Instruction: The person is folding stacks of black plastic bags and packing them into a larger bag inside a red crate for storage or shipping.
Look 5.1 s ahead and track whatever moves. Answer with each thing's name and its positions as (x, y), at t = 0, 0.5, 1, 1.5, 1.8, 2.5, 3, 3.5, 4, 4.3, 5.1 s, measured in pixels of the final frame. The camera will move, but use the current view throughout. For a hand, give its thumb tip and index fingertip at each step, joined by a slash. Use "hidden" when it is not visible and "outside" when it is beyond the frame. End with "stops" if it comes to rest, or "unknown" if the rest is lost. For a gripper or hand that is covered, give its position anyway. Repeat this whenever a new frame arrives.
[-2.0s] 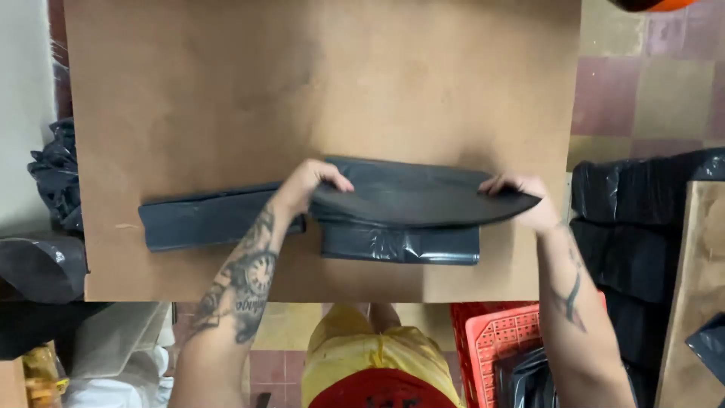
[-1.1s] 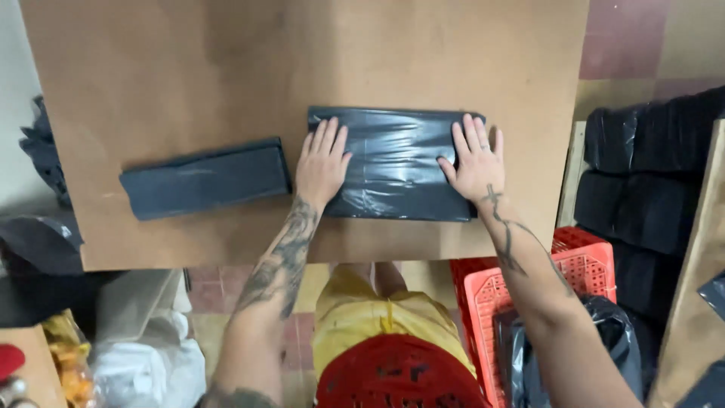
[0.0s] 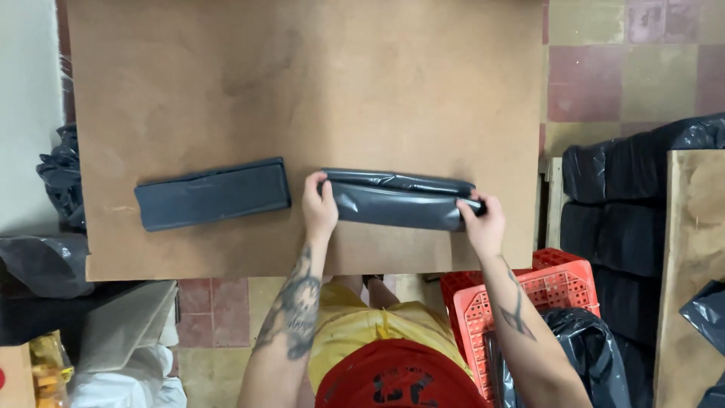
folded stack of black plastic bags: (397, 201) (401, 196) (400, 202) (307, 253) (218, 195) (246, 245) (337, 345) outside outside outside (559, 395)
folded stack of black plastic bags: (213, 194) (213, 194) (213, 194) (213, 194) hidden hidden hidden outside outside outside hidden
left hand: (325, 182)/(324, 175) (335, 161)/(335, 160) (355, 189)/(343, 175) (238, 253)/(221, 238) (143, 195)/(121, 183) (191, 235)/(185, 243) (305, 299)/(302, 284) outside/(455, 383) outside/(517, 381) outside/(544, 371) (575, 359)/(560, 322)
right hand: (459, 203)/(473, 197) (452, 181)/(462, 179) (452, 207)/(466, 193) (357, 231)/(367, 222) (262, 176)/(286, 170) (289, 227)/(318, 229) (388, 377)/(388, 366) outside outside outside outside

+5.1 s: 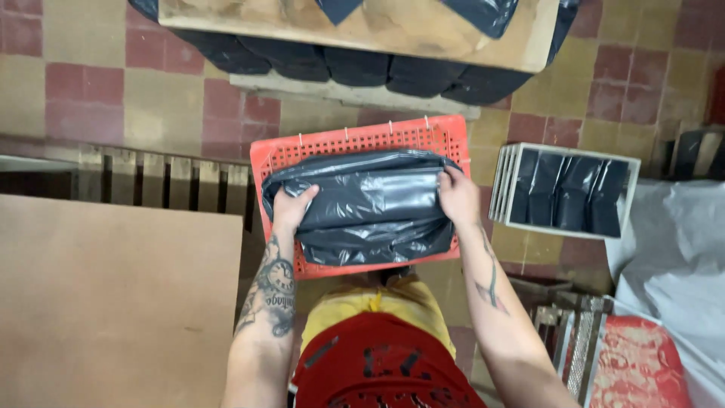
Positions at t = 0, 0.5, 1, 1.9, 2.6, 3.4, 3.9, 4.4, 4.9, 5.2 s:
large black packing bag: (365, 221) (367, 215) (373, 211) (387, 205) (388, 217) (383, 224) (376, 218) (377, 201) (378, 215) (346, 203)
left hand: (322, 185)/(301, 181) (329, 186)/(301, 182) (330, 182)/(302, 181) (325, 184)/(289, 172) (288, 207)/(290, 203) (273, 197)/(284, 206) (274, 205)/(276, 222) (330, 229)/(337, 221) (311, 255)/(328, 209) (413, 274)/(414, 263)
right hand: (442, 172)/(445, 169) (460, 180)/(461, 173) (444, 198)/(465, 189) (347, 221)/(337, 217) (325, 215)/(320, 193) (434, 275)/(434, 228) (480, 204)/(492, 196) (461, 217)/(442, 215) (455, 244)/(456, 205) (473, 339)/(480, 327)

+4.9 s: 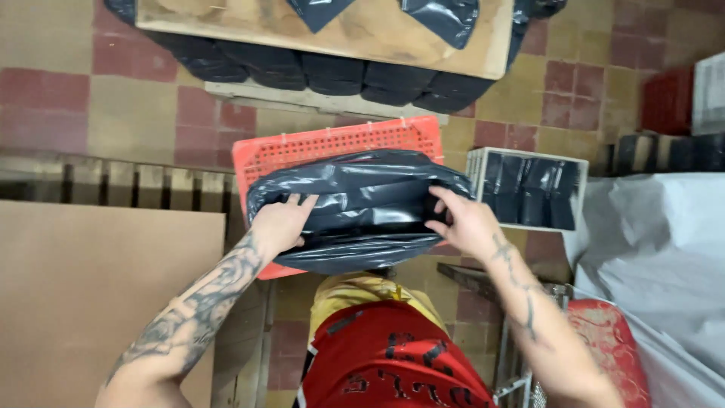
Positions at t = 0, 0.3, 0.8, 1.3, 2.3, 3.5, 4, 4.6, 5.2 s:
large black packing bag: (358, 211) (351, 194) stops
folded stack of black plastic bags: (504, 188) (504, 188) (504, 188) (504, 188) (492, 177) (495, 187) (493, 192) (504, 188) (532, 202)
left hand: (297, 244)/(313, 198) (397, 254)/(397, 244) (488, 300)/(485, 287) (511, 257)/(503, 255) (520, 268)/(518, 272) (491, 192)/(472, 193) (491, 196)/(474, 197) (501, 192)/(491, 195) (512, 208)/(496, 224)
right hand: (433, 225)/(433, 189) (451, 320)/(458, 309) (534, 342)/(532, 332) (541, 259)/(538, 258) (485, 202)/(485, 203) (489, 202)/(488, 203) (489, 206)/(493, 207) (503, 199)/(501, 201) (527, 239)/(530, 235)

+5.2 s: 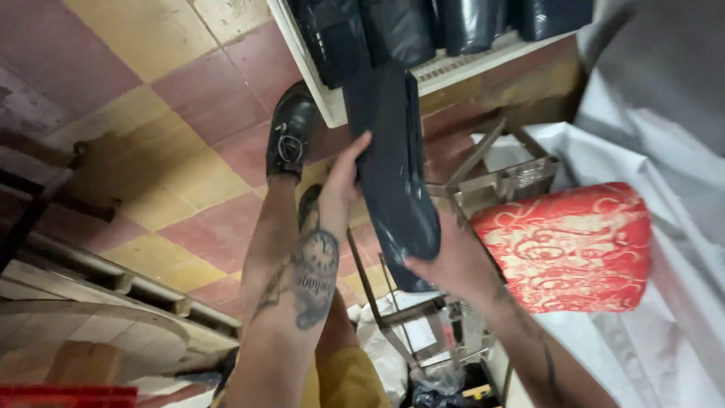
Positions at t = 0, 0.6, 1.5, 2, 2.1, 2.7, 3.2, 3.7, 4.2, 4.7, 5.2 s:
folded stack of black plastic bags: (391, 170) outside outside outside outside outside outside outside outside outside outside
left hand: (377, 124)/(371, 138) outside outside outside outside outside outside outside outside outside outside
right hand: (399, 264)/(420, 217) outside outside outside outside outside outside outside outside outside outside

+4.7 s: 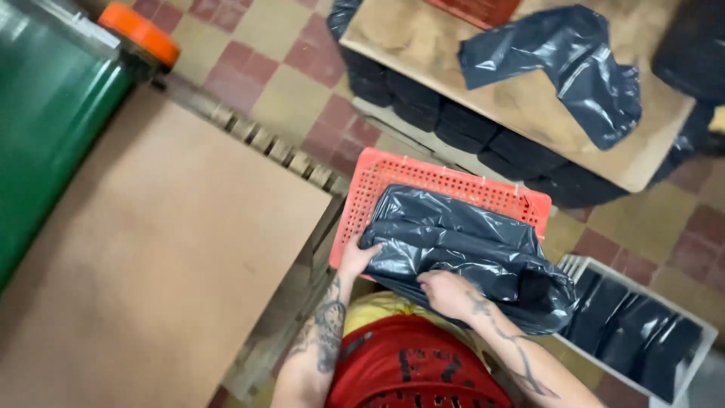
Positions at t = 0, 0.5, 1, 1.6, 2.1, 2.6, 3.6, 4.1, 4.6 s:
large black packing bag: (462, 256) (455, 260) (454, 256) (435, 253) (404, 245) (407, 247) (451, 256) (493, 254) (476, 241)
left hand: (388, 244)/(371, 234) (374, 236)/(369, 246) (387, 214)/(385, 230) (377, 216)/(366, 211) (511, 263)/(492, 257) (552, 273)/(530, 273) (461, 252)/(463, 254) (394, 208)/(393, 227) (353, 191)/(361, 219)
right hand: (424, 284)/(420, 288) (383, 257)/(387, 236) (375, 251)/(383, 222) (481, 283)/(493, 278) (525, 268)/(541, 278) (508, 264)/(504, 259) (594, 303)/(594, 307) (396, 228)/(404, 223) (384, 224)/(394, 213)

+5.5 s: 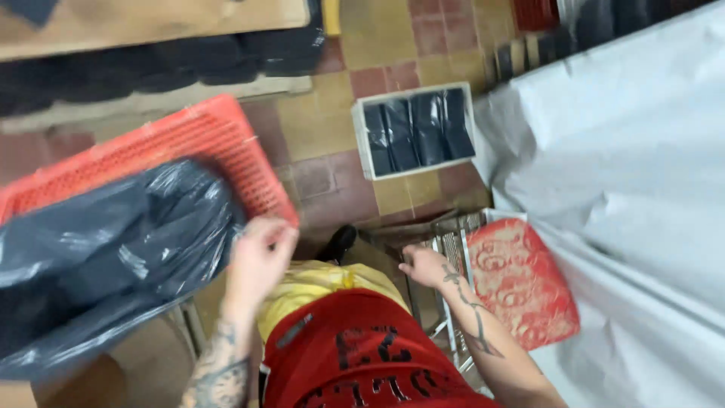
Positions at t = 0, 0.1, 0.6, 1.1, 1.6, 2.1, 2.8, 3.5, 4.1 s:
folded stack of black plastic bags: (377, 139) (377, 139) (377, 139) (373, 145) (371, 144) (374, 137) (375, 140) (388, 126) (440, 186)
left hand: (292, 232)/(291, 229) (350, 227)/(348, 223) (390, 174)/(381, 179) (382, 157)/(362, 161) (383, 155)/(366, 161) (385, 146)/(367, 156) (383, 148)/(367, 157) (398, 140)/(386, 145) (437, 210)/(420, 204)
right hand: (401, 265)/(404, 253) (413, 258)/(417, 249) (428, 204)/(428, 202) (453, 212)/(453, 216) (453, 212)/(452, 220) (452, 218)/(451, 222) (451, 214)/(450, 222) (453, 217)/(450, 224) (455, 190)/(428, 190)

